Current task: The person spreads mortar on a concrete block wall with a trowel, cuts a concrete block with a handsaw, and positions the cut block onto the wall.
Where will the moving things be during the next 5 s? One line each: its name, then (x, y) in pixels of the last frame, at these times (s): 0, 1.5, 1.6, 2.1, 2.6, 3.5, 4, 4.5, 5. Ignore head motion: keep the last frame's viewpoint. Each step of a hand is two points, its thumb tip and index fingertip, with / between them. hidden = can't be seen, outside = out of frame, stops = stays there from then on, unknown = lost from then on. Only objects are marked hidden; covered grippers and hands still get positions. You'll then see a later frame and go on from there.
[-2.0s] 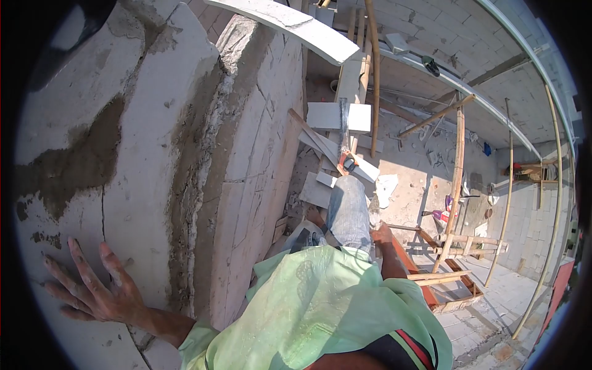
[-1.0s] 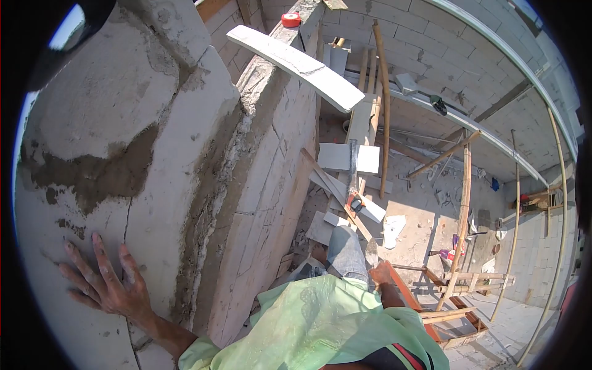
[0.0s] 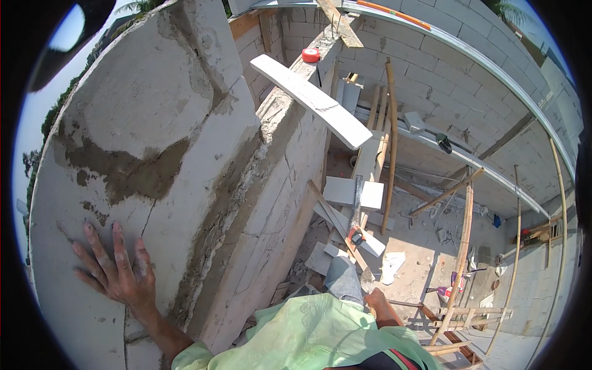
pointed trowel with wooden handle: (368, 281) (375, 311) (377, 306) (378, 297) (378, 309) (377, 323) (370, 341) (366, 331) (375, 310)
left hand: (134, 240)/(118, 224) (129, 252)/(117, 237) (131, 260)/(119, 247) (133, 264)/(123, 252) (134, 261)/(123, 247) (126, 249)/(113, 235) (165, 265)/(133, 252) (148, 256)/(131, 244) (293, 272)/(288, 254)
right hand: (365, 297)/(372, 294) (371, 314)/(374, 309) (373, 309)/(376, 304) (375, 306)/(379, 304) (376, 317)/(382, 314) (369, 334)/(375, 335) (363, 349)/(365, 349) (358, 340)/(362, 342) (367, 319)/(369, 320)

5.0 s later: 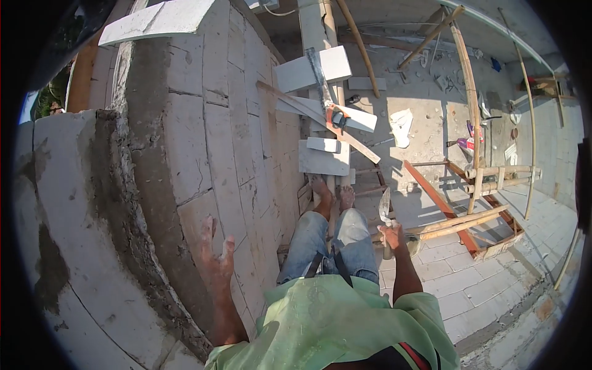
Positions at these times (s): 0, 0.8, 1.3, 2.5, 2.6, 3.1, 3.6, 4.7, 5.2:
pointed trowel with wooden handle: (386, 212) (319, 186) (293, 201) (295, 189) (295, 190) (295, 194) (296, 186) (282, 166) (273, 163)
handsaw with orange handle: (326, 92) (326, 92) (326, 92) (324, 91) (326, 90) (310, 135) (320, 158) stops
left hand: (230, 237)/(210, 220) (321, 195)/(328, 201) (303, 203)/(309, 203) (308, 192)/(311, 189) (308, 192)/(311, 189) (308, 198)/(310, 195) (310, 191)/(311, 188) (298, 173)/(298, 171) (291, 169)/(291, 166)
right hand: (379, 227)/(383, 226) (321, 208)/(326, 196) (335, 165)/(344, 152) (339, 117)/(351, 112) (342, 113)/(352, 109) (353, 157)/(360, 147) (352, 167)/(359, 160) (345, 83)/(360, 82) (342, 68)/(346, 70)

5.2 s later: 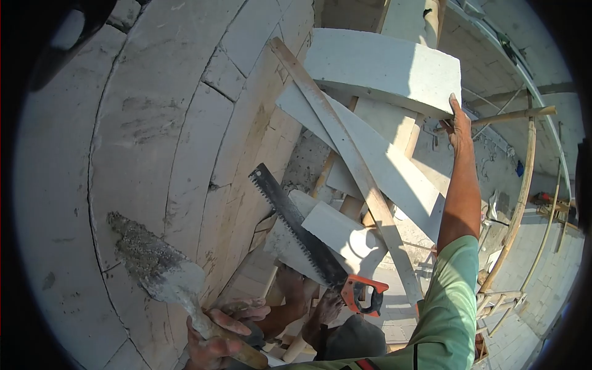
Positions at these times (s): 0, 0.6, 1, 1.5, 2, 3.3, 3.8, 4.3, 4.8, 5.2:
pointed trowel with wooden handle: (180, 289) (182, 308) (172, 321) (176, 324) (216, 318) outside outside outside outside outside
large white concrete block with broken end: (384, 70) (386, 68) (388, 67) (392, 67) (458, 72) hidden hidden hidden hidden hidden
left hand: (233, 343)/(238, 327) (242, 355)/(245, 337) (243, 362)/(240, 345) (237, 364)/(220, 334) (258, 364)/(259, 351) outside outside outside unknown
right hand: (453, 96)/(447, 104) (456, 96)/(451, 103) (454, 93)/(449, 102) (466, 62)/(465, 77) (527, 45)/(543, 73) unknown

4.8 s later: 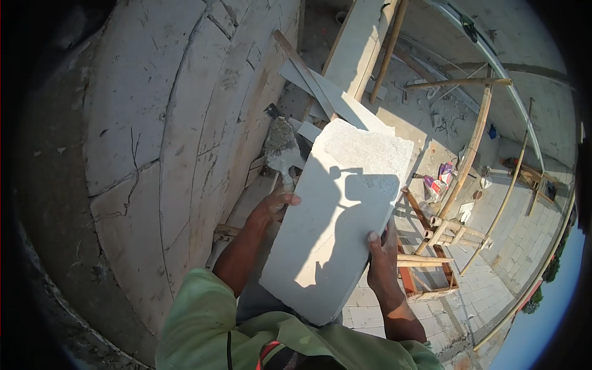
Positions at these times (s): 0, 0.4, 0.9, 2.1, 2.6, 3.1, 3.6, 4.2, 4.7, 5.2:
pointed trowel with wooden handle: (284, 161) (292, 157) (226, 182) (186, 223) (184, 223) (215, 242) (252, 250) (270, 250) (271, 241) (261, 232)
large white concrete block with broken end: (337, 220) (346, 212) (411, 216) (375, 229) (369, 214) (336, 212) (312, 180) (295, 181) (298, 180) (291, 175)
left hand: (298, 200)/(312, 188) (310, 199)/(313, 178) (244, 205)/(241, 203) (192, 248)/(191, 238) (192, 250)/(191, 239) (223, 259)/(221, 255) (258, 258)/(258, 260) (276, 257)/(275, 258) (273, 245)/(271, 245) (263, 235)/(258, 232)
right hand: (371, 235)/(384, 213) (369, 239)/(382, 216) (402, 237)/(435, 230) (369, 244)/(400, 230) (370, 222)/(389, 214) (346, 216)/(360, 210) (314, 206)/(342, 185) (305, 210)/(320, 184) (307, 209)/(321, 185) (293, 203)/(314, 176)

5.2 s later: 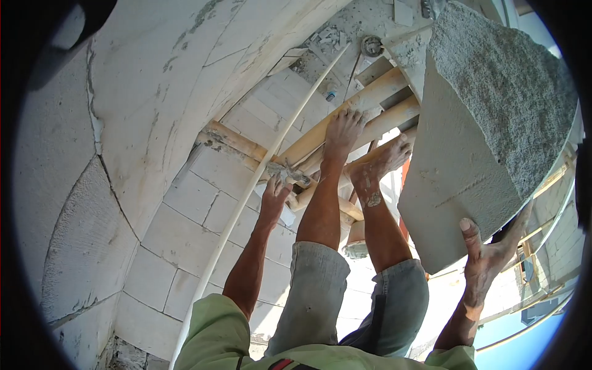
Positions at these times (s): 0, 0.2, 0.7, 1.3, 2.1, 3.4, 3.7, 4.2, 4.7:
handsaw with orange handle: (445, 80) (445, 80) (445, 80) (445, 80) (445, 80) (460, 94) (449, 87) (513, 98) (558, 81)
large white concrete block with broken end: (481, 143) (505, 169) (477, 177) (430, 117) (361, 131) (378, 110) (384, 119) (391, 124) (390, 107)
small white block offcut: hidden hidden hidden (488, 86) (484, 133) (389, 119) stops
left hand: (290, 185)/(279, 170) (351, 139)/(342, 109) (457, 199)/(413, 121) (415, 237)/(345, 97) (325, 207)/(295, 128) (337, 211)/(310, 115) (348, 212)/(321, 117) (344, 228)/(324, 130) (346, 201)/(328, 111)
right hand: (461, 222)/(523, 195) (500, 238)/(532, 202) (489, 247)/(483, 195) (499, 128)/(535, 124) (512, 174)/(507, 145) (461, 167)/(479, 172) (457, 157)/(462, 161) (486, 191)/(488, 189) (557, 111)/(555, 114)

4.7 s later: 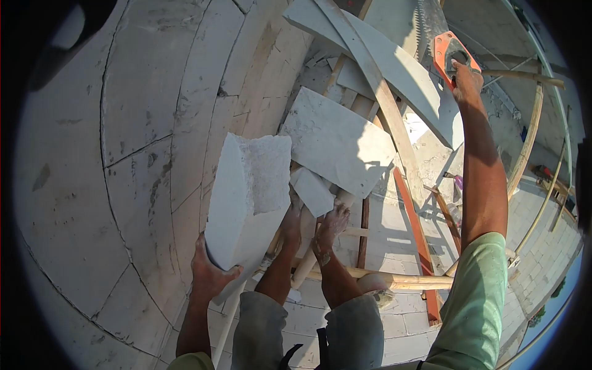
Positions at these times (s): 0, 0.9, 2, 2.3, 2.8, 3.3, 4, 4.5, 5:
handsaw with orange handle: (435, 26) (423, 31) stops
large white concrete block with broken end: (247, 209) (249, 187) (214, 220) (226, 210) (294, 195) (280, 207) (275, 220) (305, 218) (329, 196)
long thin wooden strip: (384, 94) (384, 94) (384, 94) (384, 94) (384, 94) (371, 72) (497, 233) (438, 327) (365, 308)
left hand: (239, 270)/(206, 231) (234, 253)/(206, 212) (209, 277)/(176, 239) (216, 273)/(183, 229) (260, 242)/(253, 180) (253, 256)/(238, 200) (250, 269)/(234, 216) (281, 267)/(268, 206) (308, 256)/(295, 190)
right hand: (452, 58)/(455, 64) (443, 68)/(449, 74) (399, 230)/(411, 216) (390, 215)/(400, 204) (354, 196)/(340, 190) (393, 173)/(417, 154) (445, 262)/(459, 261) (390, 328)/(389, 332) (333, 298)/(330, 304)

